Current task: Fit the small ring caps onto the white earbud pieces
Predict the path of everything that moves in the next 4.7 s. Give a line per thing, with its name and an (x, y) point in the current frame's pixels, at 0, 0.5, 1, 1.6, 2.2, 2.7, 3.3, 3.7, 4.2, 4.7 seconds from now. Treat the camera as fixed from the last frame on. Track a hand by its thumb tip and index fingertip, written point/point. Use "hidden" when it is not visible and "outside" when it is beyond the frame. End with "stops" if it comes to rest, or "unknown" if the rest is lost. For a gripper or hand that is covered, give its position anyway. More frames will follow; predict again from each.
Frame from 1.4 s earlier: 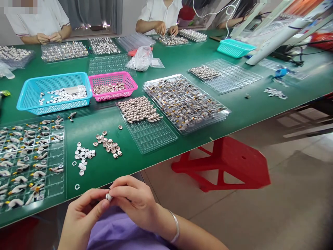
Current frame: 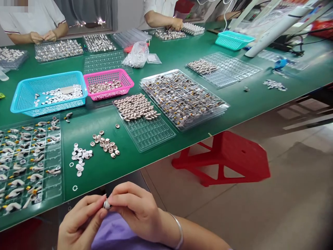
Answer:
white earbud piece: (107, 204) (108, 205) (108, 204) (108, 209) (107, 210) (108, 206) (110, 211) (108, 211) (108, 213) (109, 216)
left hand: (106, 210)/(105, 201) (108, 212)/(108, 202) (106, 214)/(110, 200) (95, 215)/(109, 206) (103, 217)/(109, 206) (107, 214)/(111, 204) (104, 213)/(110, 216) (101, 214)/(109, 213) (99, 214)/(109, 218) (105, 221)/(113, 214)
right hand: (115, 207)/(106, 205) (117, 206)/(108, 208) (114, 206)/(110, 205) (109, 213)/(112, 214) (108, 213)/(107, 211) (110, 210)/(107, 209) (109, 217)/(112, 217) (106, 218)/(112, 215) (110, 217)/(110, 218) (120, 218)/(106, 218)

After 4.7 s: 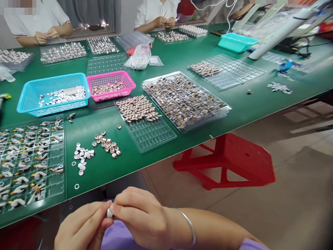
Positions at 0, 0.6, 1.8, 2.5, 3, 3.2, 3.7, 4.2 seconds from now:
white earbud piece: (110, 212) (109, 211) (113, 201) (114, 201) (113, 202) (112, 202) (112, 206) (112, 207)
left hand: (106, 217)/(114, 211) (100, 214)/(110, 207) (108, 209)/(115, 203) (110, 208)/(116, 201) (107, 210)/(109, 201) (107, 211)/(108, 202) (104, 214)/(112, 207) (103, 217)/(109, 209)
right hand: (121, 214)/(107, 214) (121, 214)/(109, 215) (126, 203)/(114, 207) (120, 201)/(119, 208) (115, 202)/(113, 205) (114, 203)/(113, 206) (118, 209)/(114, 213) (118, 208)/(114, 214)

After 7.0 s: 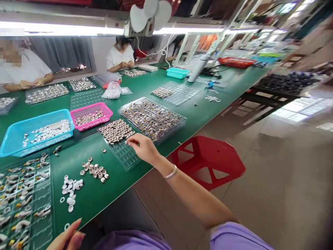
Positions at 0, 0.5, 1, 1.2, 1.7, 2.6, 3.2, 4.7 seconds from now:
white earbud piece with yellow ribbon: hidden hidden hidden hidden (40, 182) (86, 219) (93, 233) (104, 198)
small white ring: hidden hidden hidden hidden hidden hidden (90, 237) (58, 224)
right hand: (128, 144)/(125, 146) (128, 139)/(125, 144) (97, 159)/(93, 163) (67, 161)/(59, 165) (42, 186)/(43, 186) (86, 224)/(85, 220) (92, 233)/(89, 237) (103, 198)/(103, 200)

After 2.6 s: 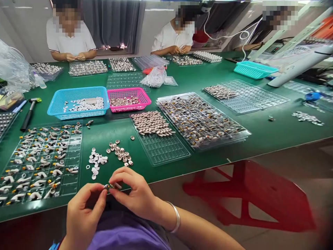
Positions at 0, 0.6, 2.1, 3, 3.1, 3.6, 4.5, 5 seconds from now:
white earbud piece with yellow ribbon: (110, 187) (116, 202) (128, 176) (115, 191) stops
small white ring: hidden (111, 203) (83, 179) stops
left hand: (105, 193)/(106, 191) (110, 202)/(109, 200) (83, 173)/(83, 175) (105, 175)/(110, 172) (106, 178)/(110, 172) (108, 187)/(110, 181) (111, 195)/(113, 189) (110, 197)/(107, 184)
right hand: (110, 191)/(110, 188) (117, 201)/(114, 203) (127, 176)/(127, 177) (114, 192)/(113, 192) (115, 192)/(113, 193) (120, 195)/(119, 198) (114, 193)/(116, 194) (114, 193)/(118, 195)

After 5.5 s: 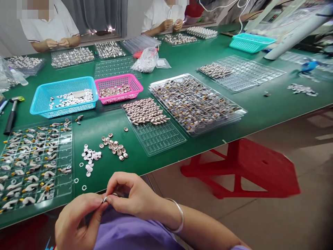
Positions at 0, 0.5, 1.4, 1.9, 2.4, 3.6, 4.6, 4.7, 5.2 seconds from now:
white earbud piece with yellow ribbon: (107, 199) (108, 194) (130, 174) (134, 173) (130, 173) (124, 182) stops
left hand: (100, 206)/(99, 201) (104, 192)/(93, 180) (113, 167)/(115, 165) (111, 151)/(113, 152) (107, 154)/(107, 155) (117, 188)/(114, 179) (111, 191)/(116, 184) stops
right hand: (105, 201)/(109, 200) (108, 204)/(106, 193) (128, 175)/(131, 176) (131, 173)/(134, 174) (128, 174)/(130, 175) (123, 184)/(124, 187) (118, 186)/(121, 188) (116, 187)/(120, 186) (112, 190)/(117, 185)

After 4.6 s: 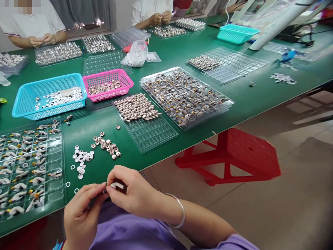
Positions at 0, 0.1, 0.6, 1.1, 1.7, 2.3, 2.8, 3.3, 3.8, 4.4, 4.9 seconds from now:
white earbud piece with yellow ribbon: (113, 186) (114, 185) (114, 185) (112, 187) (103, 197) (111, 200) (113, 201) (105, 207) (107, 203) (108, 201) (108, 197)
small round earbud cap: (105, 190) (105, 190) (105, 192) (105, 194) (100, 197) hidden hidden (103, 195) (102, 194) (113, 193) (106, 187)
left hand: (103, 194)/(107, 187) (102, 194)/(107, 189) (102, 194)/(109, 189) (106, 194)/(107, 188) (101, 199)/(101, 190) (112, 203)/(111, 193) (113, 203)/(112, 195) (102, 196)/(107, 188) (100, 194)/(105, 185) (101, 194)/(102, 193) (105, 200)/(104, 200)
right hand: (109, 189)/(113, 191) (107, 190)/(111, 188) (103, 194)/(108, 187) (105, 199)/(107, 193) (104, 198)/(103, 197) (113, 203)/(105, 199) (113, 211)/(108, 206) (112, 208)/(104, 197) (109, 212)/(107, 197) (111, 208)/(108, 195) (110, 206)/(112, 191)

